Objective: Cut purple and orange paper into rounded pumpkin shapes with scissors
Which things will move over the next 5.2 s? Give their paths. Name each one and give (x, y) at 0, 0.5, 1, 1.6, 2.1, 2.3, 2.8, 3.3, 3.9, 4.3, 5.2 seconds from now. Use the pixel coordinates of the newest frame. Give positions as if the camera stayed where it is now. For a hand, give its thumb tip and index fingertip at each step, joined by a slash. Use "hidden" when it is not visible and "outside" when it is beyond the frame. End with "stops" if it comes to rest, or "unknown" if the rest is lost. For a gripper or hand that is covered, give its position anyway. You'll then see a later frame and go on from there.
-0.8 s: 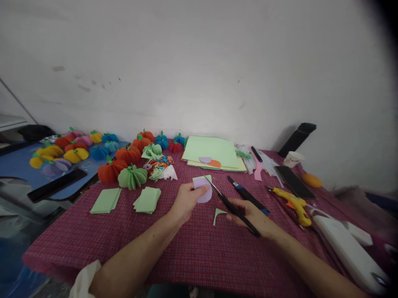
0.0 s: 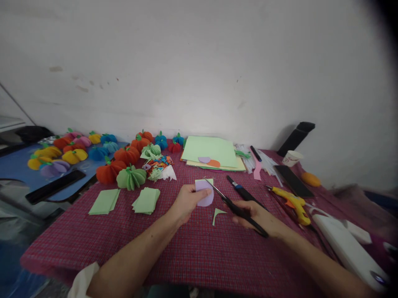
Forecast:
black-handled scissors: (234, 208) (233, 210) (228, 207) (228, 207) (228, 206) (229, 206) (236, 208) (240, 211) (245, 211) (246, 212) (247, 214)
rounded purple paper template: (205, 192) (205, 192) (205, 192) (206, 193) (206, 192) (206, 193) (208, 196) (209, 198) (210, 203) (210, 204) (211, 210)
rounded light green paper piece: (210, 183) (210, 182) (210, 182) (210, 182) (211, 183) (211, 183) (213, 186) (215, 189) hidden hidden hidden
left hand: (211, 191)/(212, 191) (212, 191)/(213, 191) (212, 190)/(213, 191) (212, 191)/(214, 192) (213, 190)/(214, 192) (213, 192)/(214, 193) (216, 195)/(216, 196) (218, 199)/(217, 200) (220, 204)/(218, 206) (219, 206)/(218, 208) (220, 213)/(220, 215)
right hand: (234, 220)/(224, 209) (231, 222)/(222, 211) (226, 219)/(218, 209) (226, 219)/(218, 210) (226, 220)/(218, 212) (227, 219)/(219, 211) (233, 221)/(226, 213) (238, 222)/(226, 212) (248, 224)/(235, 216) (249, 225)/(236, 219) (250, 229)/(232, 216)

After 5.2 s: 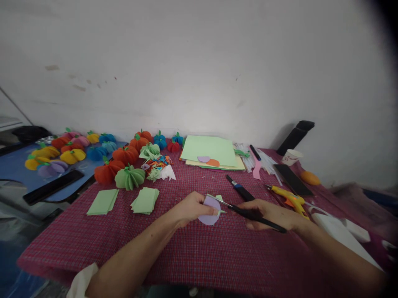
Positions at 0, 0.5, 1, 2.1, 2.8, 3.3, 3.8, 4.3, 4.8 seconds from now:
black-handled scissors: (246, 214) (245, 214) (242, 198) (222, 192) (227, 177) (222, 182) (224, 182) (228, 190) (231, 187)
rounded purple paper template: (210, 209) (210, 210) (209, 203) (212, 202) (220, 199) (219, 200) (217, 201) (214, 195) (206, 190)
small green paper offcut: (219, 199) (218, 198) hidden (215, 180) stops
left hand: (219, 213)/(219, 214) (220, 213)/(218, 215) (214, 204)/(209, 208) (217, 207)/(211, 215) (209, 186)/(220, 210) (217, 198)/(217, 212) (215, 199)/(214, 198) (213, 198)/(218, 197) (210, 202)/(220, 201)
right hand: (249, 228)/(231, 216) (248, 227)/(240, 225) (242, 211)/(235, 201) (217, 205)/(215, 186) (223, 189)/(222, 178) (219, 192)/(216, 185) (217, 195)/(219, 180) (222, 202)/(224, 182) (224, 202)/(226, 183)

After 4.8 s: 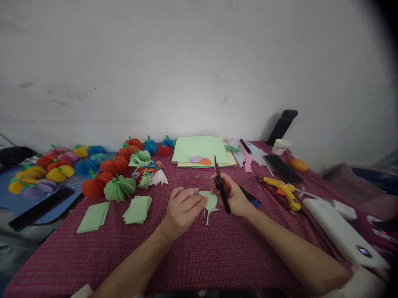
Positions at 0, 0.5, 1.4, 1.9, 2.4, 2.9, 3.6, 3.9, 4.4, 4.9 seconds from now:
black-handled scissors: (221, 185) (214, 179) (210, 186) stops
rounded purple paper template: (194, 192) (183, 180) (198, 192) (201, 193) (203, 196) (206, 192) (203, 201) (204, 203) stops
rounded light green paper piece: (208, 199) hidden hidden hidden (198, 198) (190, 191) (156, 205) (127, 206) (156, 199) (163, 194)
left hand: (199, 204)/(208, 201) (182, 179)/(181, 180) (198, 190)/(197, 192) (195, 186)/(202, 189) (200, 190)/(201, 190) (187, 187)/(186, 186) (154, 203)/(150, 197) (124, 202)/(122, 199) (150, 196)/(149, 189) (159, 192)/(158, 185)
right hand: (212, 201)/(213, 182) (219, 189)/(216, 176) (209, 190)/(209, 187) (209, 189)/(209, 196) (207, 194)/(206, 194) (210, 189)/(211, 194) (208, 197)/(206, 198) (209, 199)/(205, 198) stops

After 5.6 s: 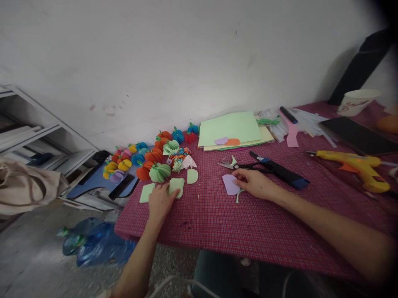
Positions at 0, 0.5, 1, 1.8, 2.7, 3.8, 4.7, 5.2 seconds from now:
rounded purple paper template: (231, 185) (231, 184) (230, 174) (236, 171) (233, 174) (233, 175) (233, 177) (232, 182)
folded light green paper rectangle: (176, 187) (177, 186) (207, 170) (237, 176) (236, 178) (237, 176) (237, 176) (236, 180)
left hand: (177, 190)/(170, 185) (173, 189)/(172, 189) (203, 173)/(204, 173) (231, 177)/(233, 172) (232, 177)/(236, 178) (232, 178)/(235, 178) (232, 178)/(234, 183) (236, 183)/(238, 181)
right hand: (236, 181)/(233, 180) (236, 182)/(233, 180) (237, 169)/(237, 173) (240, 167)/(244, 172) (238, 170)/(241, 174) (237, 171)/(239, 175) (235, 171)/(239, 161) (234, 175)/(237, 166)

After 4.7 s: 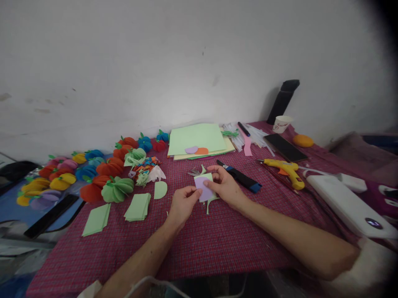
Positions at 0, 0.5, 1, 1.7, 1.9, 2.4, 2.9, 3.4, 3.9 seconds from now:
rounded purple paper template: (203, 188) (203, 194) (203, 193) (202, 196) (203, 195) (203, 195) (205, 195) (205, 196) (204, 198)
folded light green paper rectangle: (207, 186) (206, 191) (207, 192) stops
left hand: (203, 190)/(204, 194) (206, 195)/(207, 192) (205, 194)/(206, 201) (207, 195)/(207, 198) (203, 192)/(205, 197) (199, 190)/(201, 200) (201, 191)/(201, 202) (201, 191)/(202, 201) (204, 197)/(204, 201)
right hand: (205, 182)/(208, 171) (204, 187)/(206, 176) (204, 187)/(206, 176) (203, 191)/(205, 180) (203, 188)/(206, 178) (204, 187)/(205, 177) (203, 189)/(205, 179) stops

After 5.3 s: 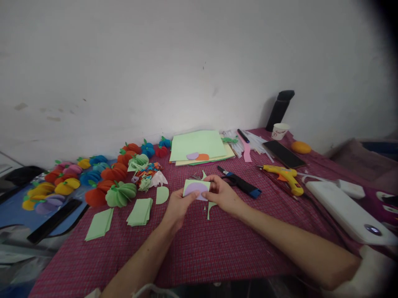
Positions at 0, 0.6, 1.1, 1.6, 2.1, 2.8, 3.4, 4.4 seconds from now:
black-handled scissors: (208, 180) (208, 180) (208, 180) (208, 180) (208, 180) (208, 180) (208, 180) (216, 188)
rounded purple paper template: (197, 191) (196, 193) (187, 186) (173, 179) stops
folded light green paper rectangle: (197, 188) (196, 189) (186, 184) (172, 176) (170, 177) stops
black and blue utility knife: (241, 183) (241, 183) (241, 183) (241, 183) (237, 179) (237, 173) (248, 174) (257, 174)
left hand: (199, 192)/(200, 191) (201, 194)/(202, 191) (191, 187)/(191, 184) (176, 180)/(173, 178) stops
right hand: (202, 195)/(205, 183) (203, 196)/(206, 185) (209, 187)/(208, 177) (239, 186)/(236, 180) (239, 184)/(236, 172) (234, 169)/(234, 161) (245, 175)/(248, 172) (229, 198)/(218, 180)

